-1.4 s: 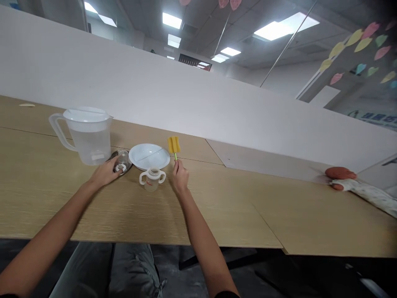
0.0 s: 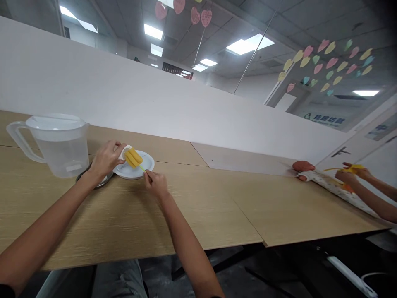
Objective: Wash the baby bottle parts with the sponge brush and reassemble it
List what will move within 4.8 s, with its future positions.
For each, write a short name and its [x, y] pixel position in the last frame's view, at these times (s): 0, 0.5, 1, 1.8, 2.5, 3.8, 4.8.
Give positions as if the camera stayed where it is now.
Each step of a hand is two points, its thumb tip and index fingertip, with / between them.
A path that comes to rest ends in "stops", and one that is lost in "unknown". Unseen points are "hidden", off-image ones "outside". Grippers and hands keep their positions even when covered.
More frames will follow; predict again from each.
yellow sponge brush with green handle: [139, 164] [134, 169] [117, 156] [126, 169] [144, 157] [155, 169] [152, 171]
clear baby bottle with white handles: [119, 154] [114, 157] [121, 162] [109, 155] [116, 139] [133, 184] [134, 191]
left hand: [123, 157]/[126, 148] [122, 161]/[124, 151] [126, 167]/[136, 163] [118, 162]/[123, 153] [119, 144]/[128, 139] [140, 190]/[137, 173] [100, 161]/[102, 162]
right hand: [145, 174]/[145, 177] [139, 177]/[142, 182] [137, 178]/[138, 176] [137, 177]/[141, 183] [153, 170]/[155, 181] [158, 175]/[155, 179] [152, 181]/[156, 185]

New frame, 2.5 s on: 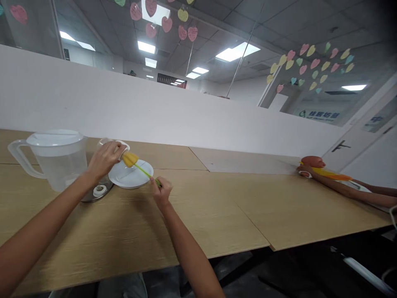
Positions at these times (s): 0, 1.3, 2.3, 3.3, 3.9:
yellow sponge brush with green handle: [139, 166] [153, 177] [150, 179] [146, 190] [146, 190]
clear baby bottle with white handles: [115, 150] [133, 193] [133, 201] stops
left hand: [118, 154]/[126, 149] [139, 198]/[137, 181] [100, 172]/[102, 172] [99, 179]/[101, 180] [90, 175]/[96, 177]
right hand: [152, 177]/[155, 189] [158, 183]/[156, 187] [153, 189]/[156, 192] [137, 170]/[132, 168] [143, 158]/[141, 157]

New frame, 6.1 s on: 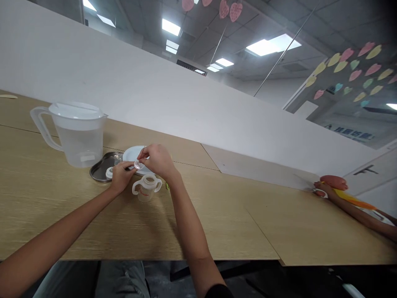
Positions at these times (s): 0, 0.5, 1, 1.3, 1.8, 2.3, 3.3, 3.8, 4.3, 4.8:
right hand: [142, 160]/[137, 162] [142, 161]/[138, 163] [141, 162]/[139, 162] [137, 162]/[135, 162] [140, 160]/[136, 166] [138, 162]/[137, 165] [139, 157]/[134, 164] [140, 155]/[134, 163] [157, 145]/[154, 153] [149, 146]/[148, 155]

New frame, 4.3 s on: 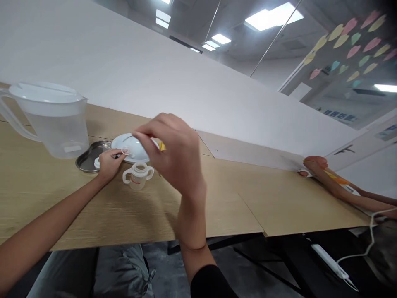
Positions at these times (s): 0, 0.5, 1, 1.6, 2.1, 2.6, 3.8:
right hand: [136, 128]/[136, 139] [132, 132]/[133, 142] [130, 135]/[132, 144] [133, 136]/[134, 147] [144, 130]/[143, 139] [148, 128]/[145, 137] [127, 149]/[129, 154]

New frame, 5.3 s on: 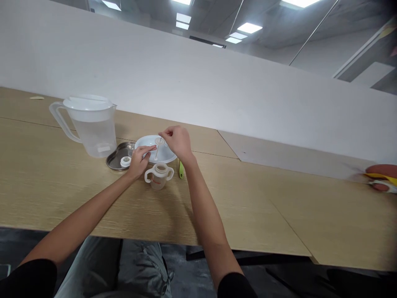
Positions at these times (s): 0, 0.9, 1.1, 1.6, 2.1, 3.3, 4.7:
clear bottle nipple with straw: [153, 149] [151, 150] [153, 151] [154, 152] [156, 152] [156, 148] [152, 139]
thin wire straw brush: [159, 145] hidden hidden [159, 143] [168, 137] [177, 134] [168, 146]
left hand: [150, 152]/[157, 148] [153, 151]/[154, 155] [153, 152]/[154, 154] [156, 152]/[156, 153] [156, 153]/[156, 152] [153, 151]/[154, 151] [154, 143]/[156, 144]
right hand: [161, 132]/[161, 137] [157, 147]/[157, 150] [159, 145]/[158, 147] [163, 131]/[162, 135] [179, 117]/[175, 124] [188, 119]/[186, 126] [181, 147]/[180, 146]

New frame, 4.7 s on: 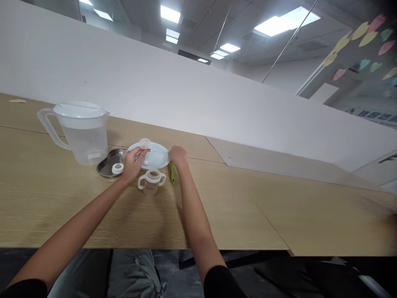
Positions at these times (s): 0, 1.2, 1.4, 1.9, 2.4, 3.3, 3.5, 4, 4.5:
white bottle collar ring: [118, 168] hidden hidden [118, 159] [132, 158] [138, 160] [154, 146] [155, 168] [155, 169]
clear bottle nipple with straw: [145, 146] [141, 162] [140, 161] [140, 159] [140, 156] [144, 157] [153, 141] [156, 161] [155, 162]
thin wire straw brush: [161, 152] [141, 158] stops
left hand: [147, 150]/[149, 150] [138, 161]/[140, 161] [125, 158]/[121, 161] [117, 156]/[112, 159] [136, 153]/[136, 154] [138, 154]/[138, 152] [150, 166]/[147, 145] [158, 185]/[156, 163] [157, 184]/[155, 161]
right hand: [173, 153]/[172, 152] [152, 163]/[151, 158] [149, 168]/[149, 160] [144, 176]/[150, 168] [135, 159]/[135, 156] [137, 162]/[142, 157] [149, 141]/[153, 139] [153, 161]/[154, 164] [154, 166]/[153, 165]

